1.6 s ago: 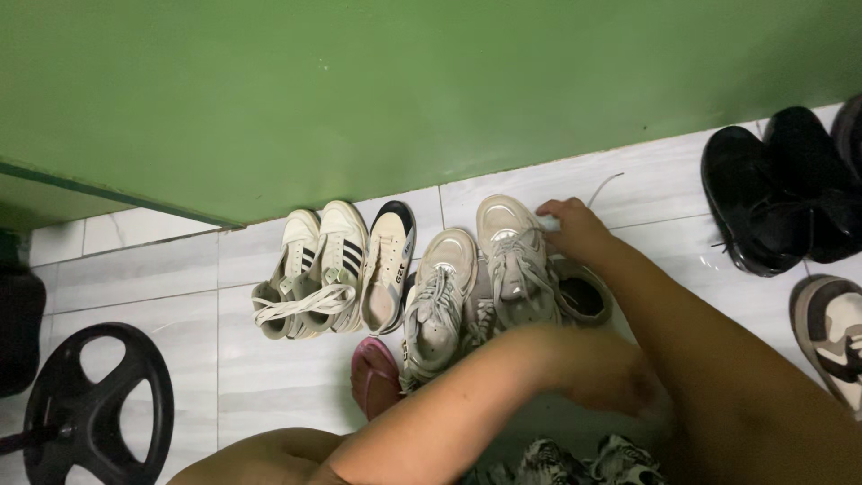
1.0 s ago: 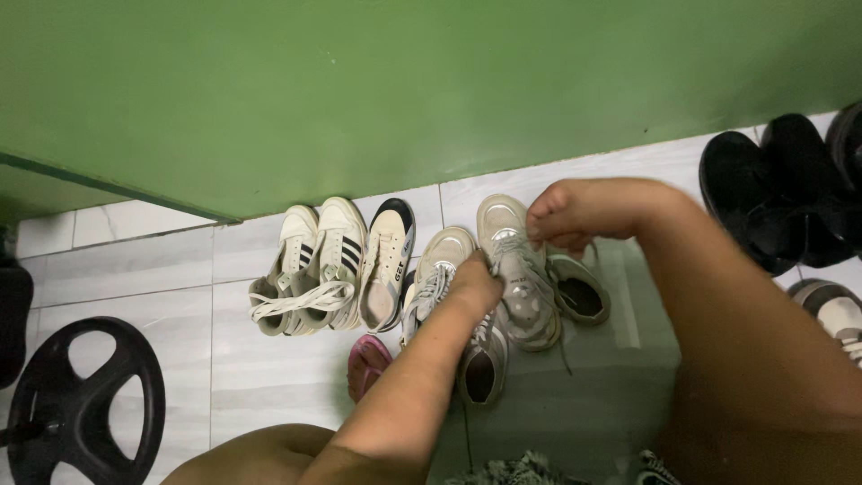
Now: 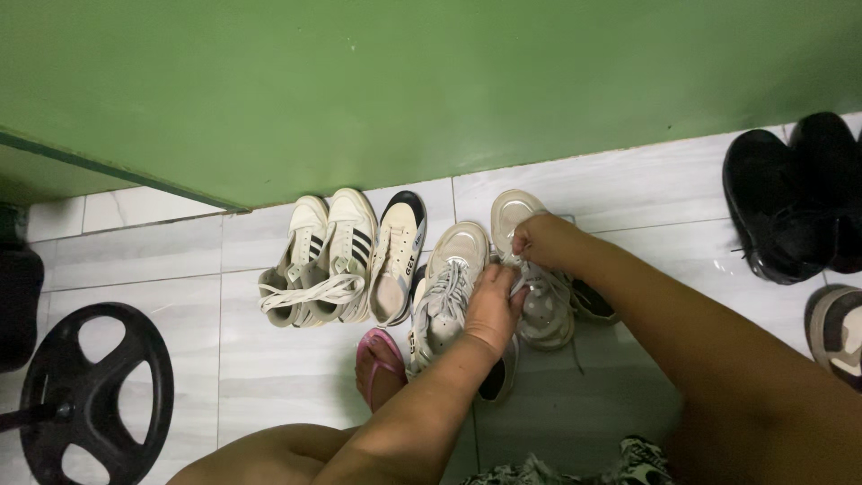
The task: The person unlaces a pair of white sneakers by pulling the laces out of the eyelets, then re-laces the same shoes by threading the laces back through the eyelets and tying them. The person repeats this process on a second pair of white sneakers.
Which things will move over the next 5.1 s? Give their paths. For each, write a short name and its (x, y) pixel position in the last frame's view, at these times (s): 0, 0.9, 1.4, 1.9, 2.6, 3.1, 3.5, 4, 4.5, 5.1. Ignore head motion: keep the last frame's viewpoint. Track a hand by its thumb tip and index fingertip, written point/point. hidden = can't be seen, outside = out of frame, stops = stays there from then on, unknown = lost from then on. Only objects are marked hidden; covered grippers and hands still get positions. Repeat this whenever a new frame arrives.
light gray shoelace: (523, 265) (517, 270) (516, 265) (511, 261) (552, 233) (549, 251) (545, 256) (540, 256) (538, 263) (547, 255)
left hand: (524, 292)/(518, 274) (513, 286)/(507, 262) (509, 274)/(510, 264) (506, 267)/(507, 261) (509, 264)/(503, 252) (547, 271)/(539, 265) (537, 276)/(530, 262) (540, 278)/(534, 262) (533, 271)/(538, 265) (503, 201)/(507, 197)
right hand: (519, 255)/(516, 249) (517, 263)/(513, 259) (522, 261)/(517, 251) (516, 266)/(520, 263) (670, 106)/(669, 119) (610, 169)/(604, 167) (559, 242)/(558, 238) (559, 261)/(560, 252) (548, 261)/(549, 258) (569, 237)/(565, 233)

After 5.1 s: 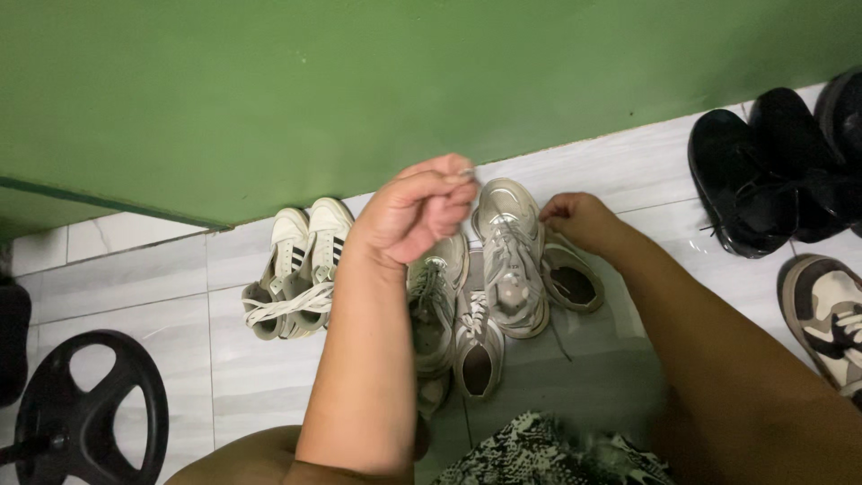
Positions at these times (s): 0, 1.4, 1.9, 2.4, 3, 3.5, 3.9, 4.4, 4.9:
light gray shoelace: (506, 238) (503, 235) (527, 220) (508, 254) (506, 262) (494, 249) (496, 236) (539, 209) (519, 236)
left hand: (460, 190)/(464, 187) (475, 175)/(479, 199) (510, 261)/(493, 244) (495, 283)/(492, 263) (493, 278)/(492, 261) (493, 257)/(492, 249) (490, 255)/(489, 251) (503, 248)/(490, 243) (521, 258)/(514, 247)
right hand: (542, 224)/(538, 221) (504, 204)/(492, 206) (517, 142)/(501, 137) (503, 240)/(504, 237) (502, 249)/(497, 245) (506, 258)/(511, 249) (509, 209)/(504, 215) (599, 105)/(588, 96) (532, 240)/(529, 238)

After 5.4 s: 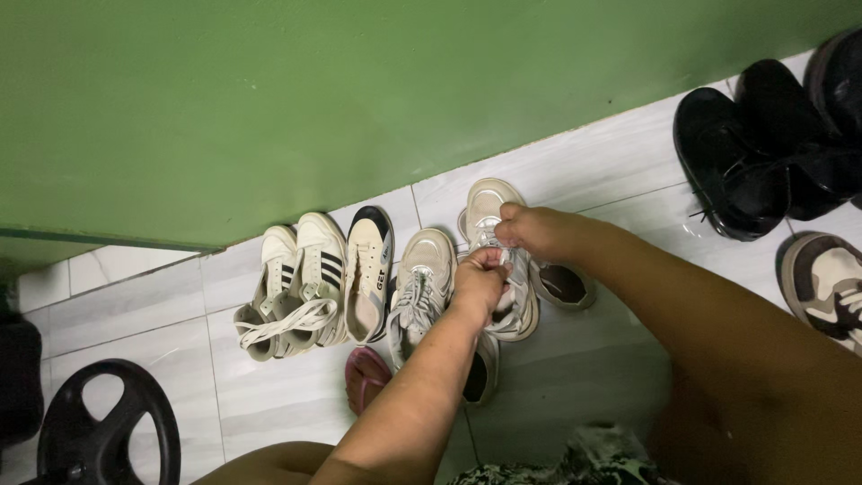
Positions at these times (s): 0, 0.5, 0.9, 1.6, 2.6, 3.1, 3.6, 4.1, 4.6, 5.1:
light gray shoelace: (501, 247) (502, 256) (499, 246) (506, 249) (508, 243) (507, 230) (496, 262) (493, 271) (494, 266) (485, 261)
left hand: (511, 266)/(508, 256) (514, 268)/(506, 260) (509, 274)/(497, 255) (506, 273)/(493, 254) (486, 283)/(474, 265) (486, 283)/(486, 267) (489, 284)/(483, 268) (489, 288)/(485, 277) (489, 276)/(483, 275) (486, 268)/(482, 272)
right hand: (517, 248)/(516, 248) (505, 252)/(505, 250) (509, 264)/(503, 262) (520, 222)/(536, 228) (558, 202)/(560, 207) (510, 160)/(504, 167) (503, 250)/(500, 246) (492, 254)/(498, 253) (496, 261)/(491, 261) (491, 258)/(487, 253)

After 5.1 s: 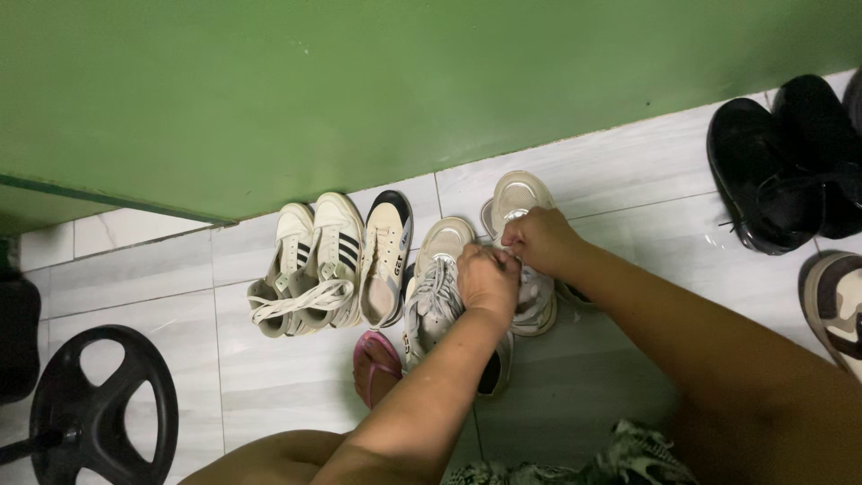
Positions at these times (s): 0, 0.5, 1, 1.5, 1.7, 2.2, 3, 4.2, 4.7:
light gray shoelace: (506, 252) (511, 250) (518, 257) (524, 237) (522, 233) (528, 235) (527, 239) (515, 219) (508, 236)
left hand: (507, 259)/(502, 263) (517, 266)/(502, 260) (509, 261)/(500, 251) (488, 260)/(474, 268) (457, 230)/(466, 236) (507, 248)/(509, 259) (504, 275)/(496, 260) (518, 231)/(515, 210) (493, 218)/(495, 228)
right hand: (512, 250)/(508, 244) (513, 247)/(511, 242) (513, 249)/(512, 243) (561, 232)/(553, 226) (558, 244)/(560, 244) (555, 222)/(558, 216) (549, 260)/(546, 240) (517, 201)/(521, 215) (505, 225)/(515, 230)

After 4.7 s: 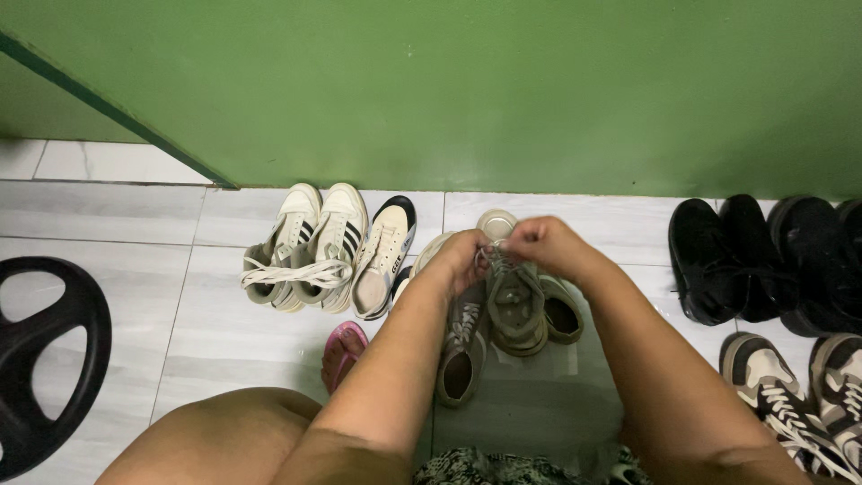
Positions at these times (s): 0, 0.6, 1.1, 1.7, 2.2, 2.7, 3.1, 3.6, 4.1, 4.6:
light gray shoelace: (500, 256) (508, 260) (511, 269) (506, 274) (517, 267) (515, 274) (517, 264) (510, 264) stops
left hand: (487, 240)/(488, 248) (481, 251)/(479, 255) (475, 274)/(475, 257) (497, 296)/(481, 275) (499, 282)/(492, 267) (477, 285)/(479, 285) (506, 259)/(510, 258) (502, 264)/(501, 257) (513, 270)/(502, 253) (502, 263)/(495, 249)
right hand: (505, 244)/(510, 251) (530, 253)/(527, 260) (544, 277)/(543, 270) (521, 300)/(527, 272) (536, 288)/(543, 271) (554, 274)/(553, 281) (532, 249)/(523, 252) (526, 258)/(522, 254) (514, 263)/(513, 257) (511, 266)/(511, 265)

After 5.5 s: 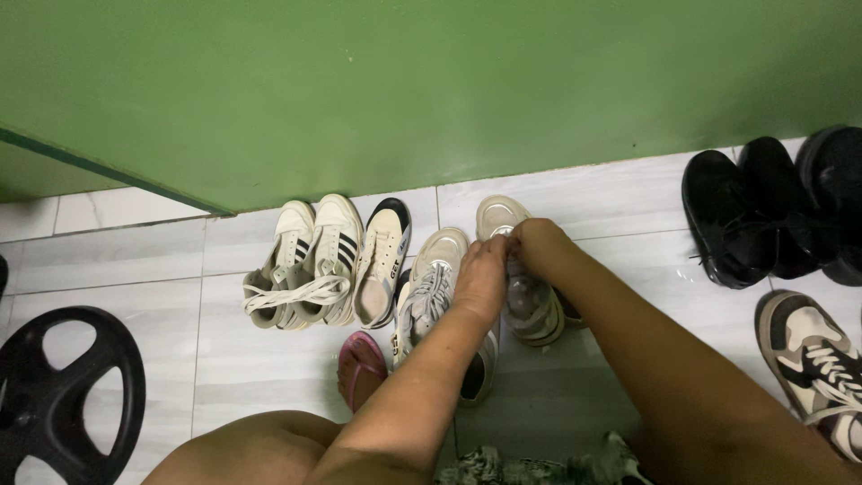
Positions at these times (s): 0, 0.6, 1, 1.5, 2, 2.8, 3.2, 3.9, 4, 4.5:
chunky white sneaker: (520, 268) (520, 268) (520, 268) (520, 270) (498, 278) (499, 274) (536, 250) (664, 216) stops
chunky white sneaker: (431, 290) (431, 290) (431, 290) (431, 290) (429, 305) (427, 336) (479, 281) (617, 240) stops
left hand: (493, 261)/(503, 246) (507, 269)/(506, 261) (487, 274)/(488, 270) (425, 236)/(410, 221) (428, 303)/(419, 297) (437, 252)/(423, 244) (435, 224)/(425, 214) (462, 294)/(451, 291) (457, 302)/(449, 298) (473, 320)/(461, 309)
right hand: (512, 251)/(517, 251) (515, 261)/(515, 267) (531, 249)/(534, 259) (535, 275)/(556, 272) (514, 297)/(522, 290) (458, 315)/(479, 314) (521, 261)/(530, 256) (641, 249)/(654, 240) (639, 253)/(657, 245) (627, 262)/(639, 234)

